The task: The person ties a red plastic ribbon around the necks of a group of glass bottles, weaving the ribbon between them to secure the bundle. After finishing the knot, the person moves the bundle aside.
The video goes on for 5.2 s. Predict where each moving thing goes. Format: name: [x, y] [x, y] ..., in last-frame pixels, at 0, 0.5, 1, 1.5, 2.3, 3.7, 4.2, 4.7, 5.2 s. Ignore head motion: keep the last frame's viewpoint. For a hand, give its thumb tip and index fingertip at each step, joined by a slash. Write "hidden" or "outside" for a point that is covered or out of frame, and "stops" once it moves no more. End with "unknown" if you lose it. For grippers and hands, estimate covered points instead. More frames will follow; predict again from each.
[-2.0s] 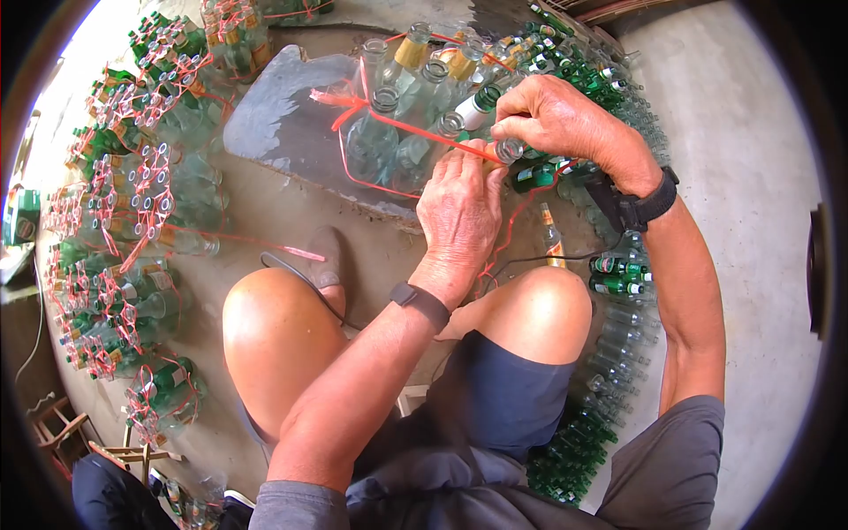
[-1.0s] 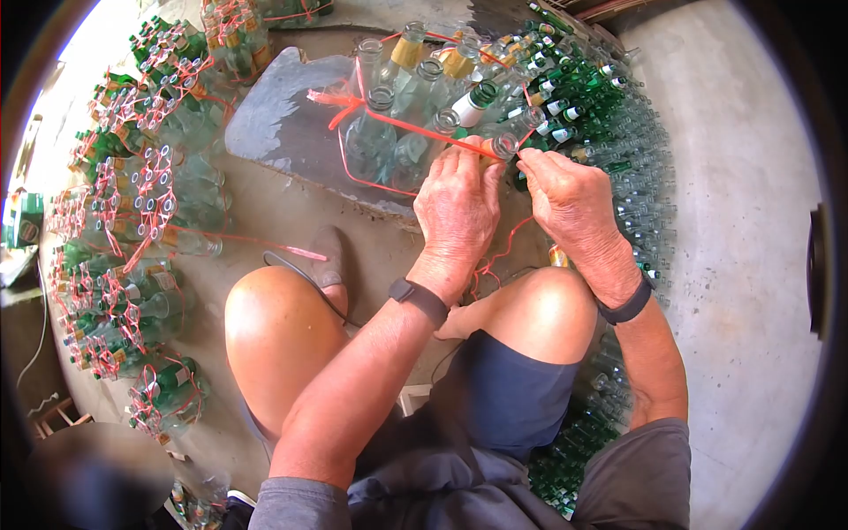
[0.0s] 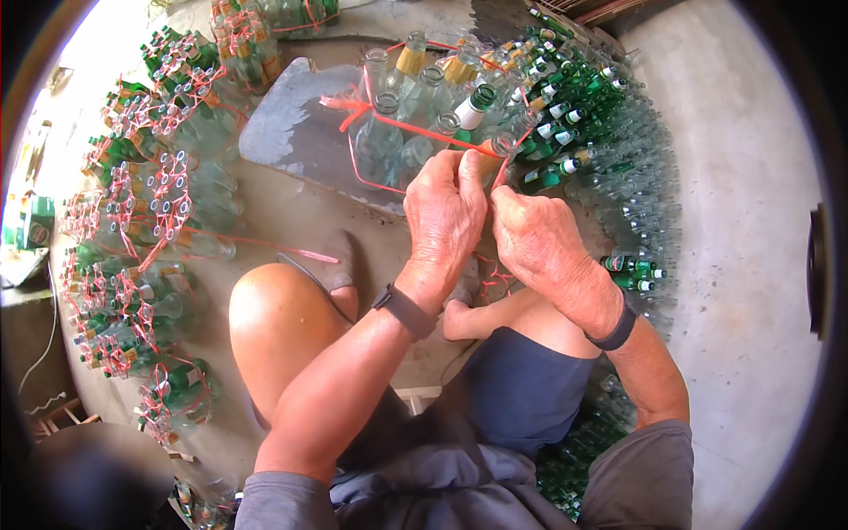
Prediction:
red plastic ribbon: [474, 148] [478, 151] [465, 147] [448, 140] [459, 137] [471, 147] stops
left hand: [481, 154]/[473, 158] [477, 174]/[484, 192] [451, 154]/[442, 164] [449, 147]/[441, 170] [450, 148]/[449, 166] [462, 150]/[463, 167] [471, 151]/[469, 166] stops
right hand: [499, 212]/[505, 212] [499, 261]/[507, 251] [497, 134]/[480, 137] [479, 135]/[472, 145] [506, 125]/[491, 122] [497, 124]/[513, 115] [512, 98]/[516, 87] [497, 89]/[500, 85] [486, 80]/[480, 80]

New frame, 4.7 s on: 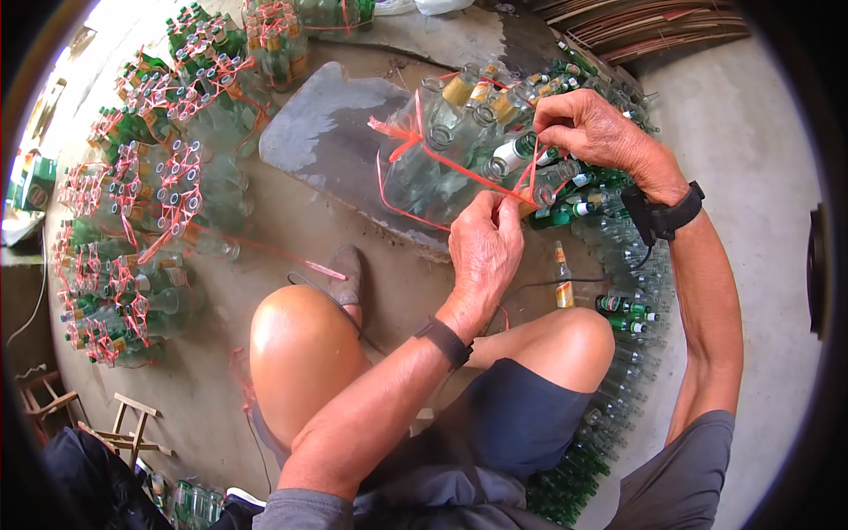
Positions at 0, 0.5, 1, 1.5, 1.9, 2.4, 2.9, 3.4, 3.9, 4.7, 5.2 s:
red plastic ribbon: [513, 195] [512, 194] [511, 195] [512, 196] [510, 196] [509, 195] [500, 191] [503, 192] [499, 191] [521, 185] [525, 181]
bundle of glass bottles: [460, 151] [460, 151] [460, 151] [460, 151] [460, 151] [460, 151] [459, 149] [460, 148] [460, 149] [469, 151] [483, 162]
left hand: [509, 199]/[507, 207] [506, 200]/[506, 205] [505, 199]/[505, 203] [501, 208]/[502, 214] [499, 213]/[499, 221] [487, 220]/[488, 229] [490, 203]/[489, 210] [495, 201]/[501, 210] [493, 200]/[493, 213] [498, 186]/[492, 193] [505, 155]/[497, 164]
right hand: [544, 140]/[547, 136] [536, 129]/[528, 127] [527, 125]/[528, 129] [526, 124]/[528, 133] [521, 127]/[524, 137] [518, 127]/[524, 139] [518, 193]/[527, 132] [523, 189]/[530, 131] [525, 188]/[530, 134] [534, 198]/[539, 141] [529, 206]/[533, 139]

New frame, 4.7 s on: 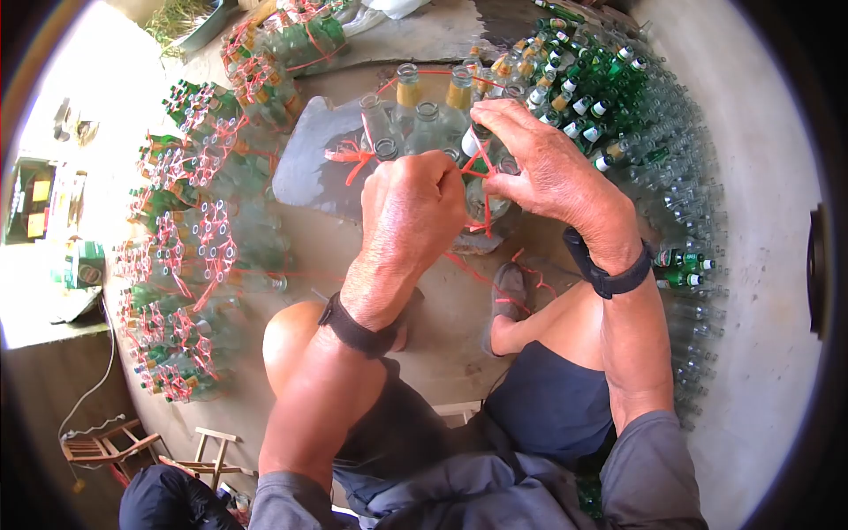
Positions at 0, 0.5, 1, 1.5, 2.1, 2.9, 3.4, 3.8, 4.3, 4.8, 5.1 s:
red plastic ribbon: [474, 164] [480, 158] [475, 159] [471, 162] [467, 161] [441, 167] [428, 168] [427, 169] [432, 165] [422, 163] [420, 159]
bundle of glass bottles: [441, 143] [461, 149] [460, 150] [450, 149] [446, 149] [434, 149] [433, 148] [434, 150] [438, 148] [444, 144] [444, 144]
left hand: [448, 173]/[449, 181] [449, 140]/[447, 151] [450, 131]/[441, 128] [428, 137]/[424, 133] [415, 151]/[411, 153] [418, 161]/[413, 166] [411, 181]/[411, 181] [412, 181]/[413, 182] [420, 170]/[417, 176] [420, 163]/[422, 184] [413, 161]/[416, 192]
right hand: [501, 172]/[484, 112] [500, 181]/[478, 113] [501, 177]/[481, 115] [501, 175]/[480, 116] [479, 164]/[480, 114] [473, 158]/[473, 136] [471, 162]/[472, 135] [470, 164]/[470, 136] [474, 148]/[445, 135] [462, 145]/[424, 156] [461, 137]/[424, 154]

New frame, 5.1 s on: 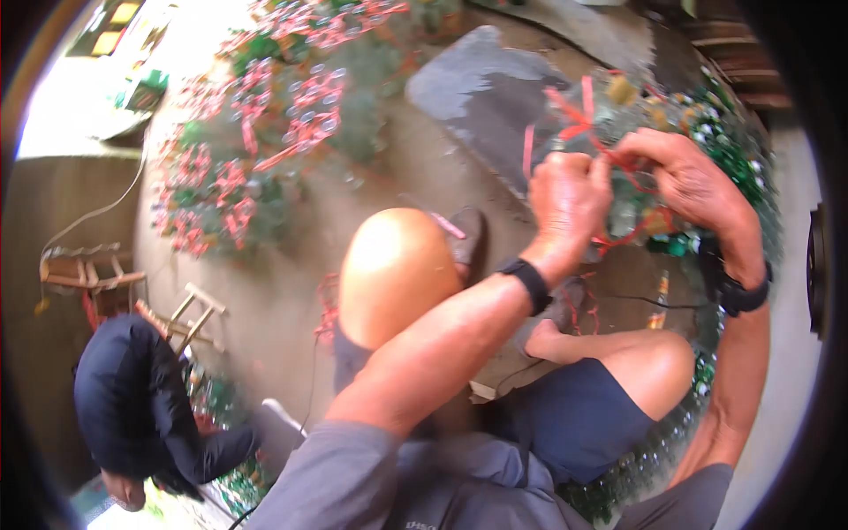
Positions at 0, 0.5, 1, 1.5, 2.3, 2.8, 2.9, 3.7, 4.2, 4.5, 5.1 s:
red plastic ribbon: [612, 156] [617, 154] [620, 158] [626, 162] [629, 164] [627, 162] [627, 162] [622, 165] stops
left hand: [603, 153]/[584, 180] [606, 159]/[597, 181] [611, 157]/[599, 182] [620, 161]/[611, 180] [618, 169]/[621, 171] [618, 169]/[624, 170] [618, 169]/[625, 168] [616, 171]/[624, 168] [606, 174]/[616, 172] [601, 180]/[607, 181] [606, 173]/[609, 179]
right hand: [660, 167]/[624, 158] [655, 163]/[638, 152] [661, 153]/[661, 149] [653, 156]/[659, 148] [665, 135]/[668, 118] [663, 115]/[665, 105] [662, 115]/[665, 105] [646, 112]/[642, 111] [651, 119]/[643, 120] [659, 124]/[646, 126] [634, 168]/[656, 114]

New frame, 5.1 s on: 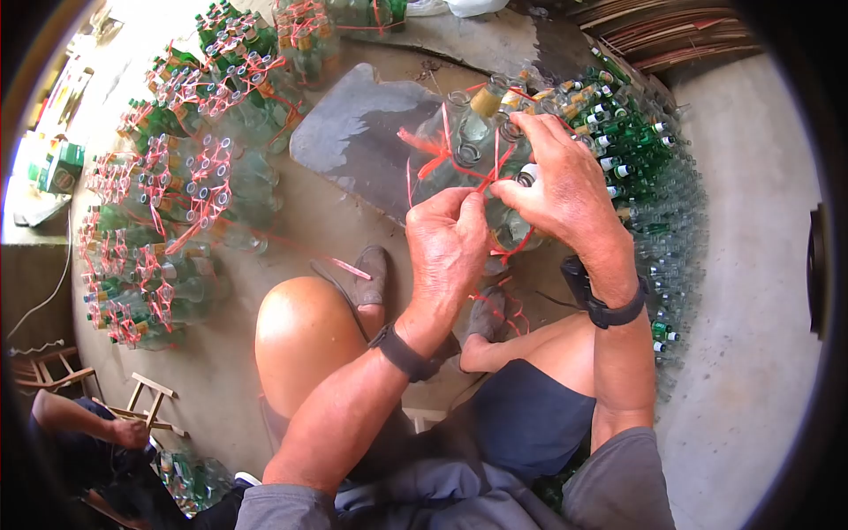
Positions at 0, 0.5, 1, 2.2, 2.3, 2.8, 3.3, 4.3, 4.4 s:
red plastic ribbon: [488, 180] [485, 178] [485, 178] [482, 168] [482, 168] [480, 166] [458, 192] stops
bundle of glass bottles: [488, 162] [493, 164] [494, 164] [496, 176] [495, 176] [495, 178] [497, 178] [489, 188] [490, 186]
left hand: [476, 193]/[483, 196] [469, 197]/[475, 195] [469, 191]/[468, 193] [463, 133]/[453, 128] [462, 133]/[453, 129] [448, 139]/[442, 141] [457, 173]/[451, 178] [452, 181]/[447, 180] [451, 181]/[448, 182]
right hand: [506, 179]/[521, 117] [512, 175]/[523, 118] [515, 173]/[520, 121] [518, 172]/[521, 139] [519, 173]/[520, 138] [519, 171]/[518, 127] [525, 172]/[505, 125] stops

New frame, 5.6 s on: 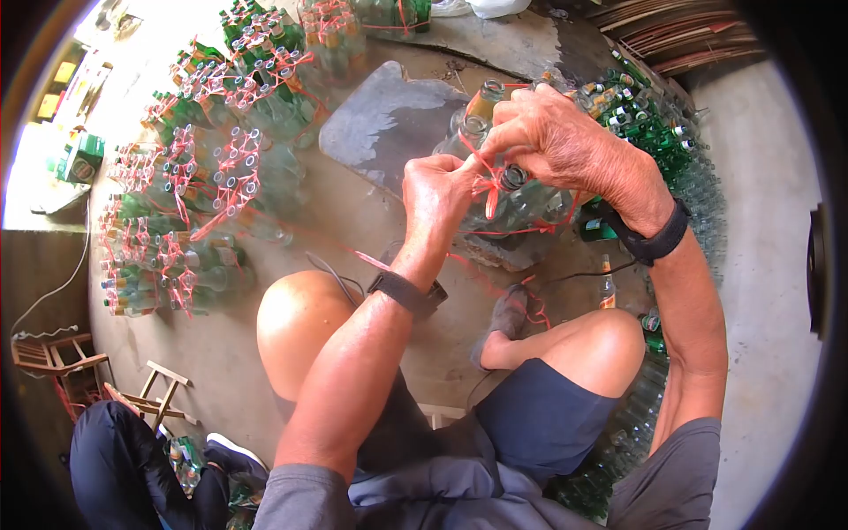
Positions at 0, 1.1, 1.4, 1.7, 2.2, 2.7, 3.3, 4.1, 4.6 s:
left hand: [487, 154]/[477, 182] [490, 155]/[479, 185] [495, 155]/[483, 185] [495, 152]/[481, 184] [497, 151]/[487, 182] [488, 160]/[488, 171] [482, 166]/[487, 180] [448, 162]/[451, 177] [443, 159]/[443, 169]
right hand: [512, 153]/[497, 162] [516, 158]/[504, 155] [514, 158]/[512, 150] [516, 148]/[521, 145] [540, 144]/[549, 133] [535, 126]/[558, 118] [526, 111]/[535, 107] [539, 127]/[537, 131] [489, 176]/[522, 115]

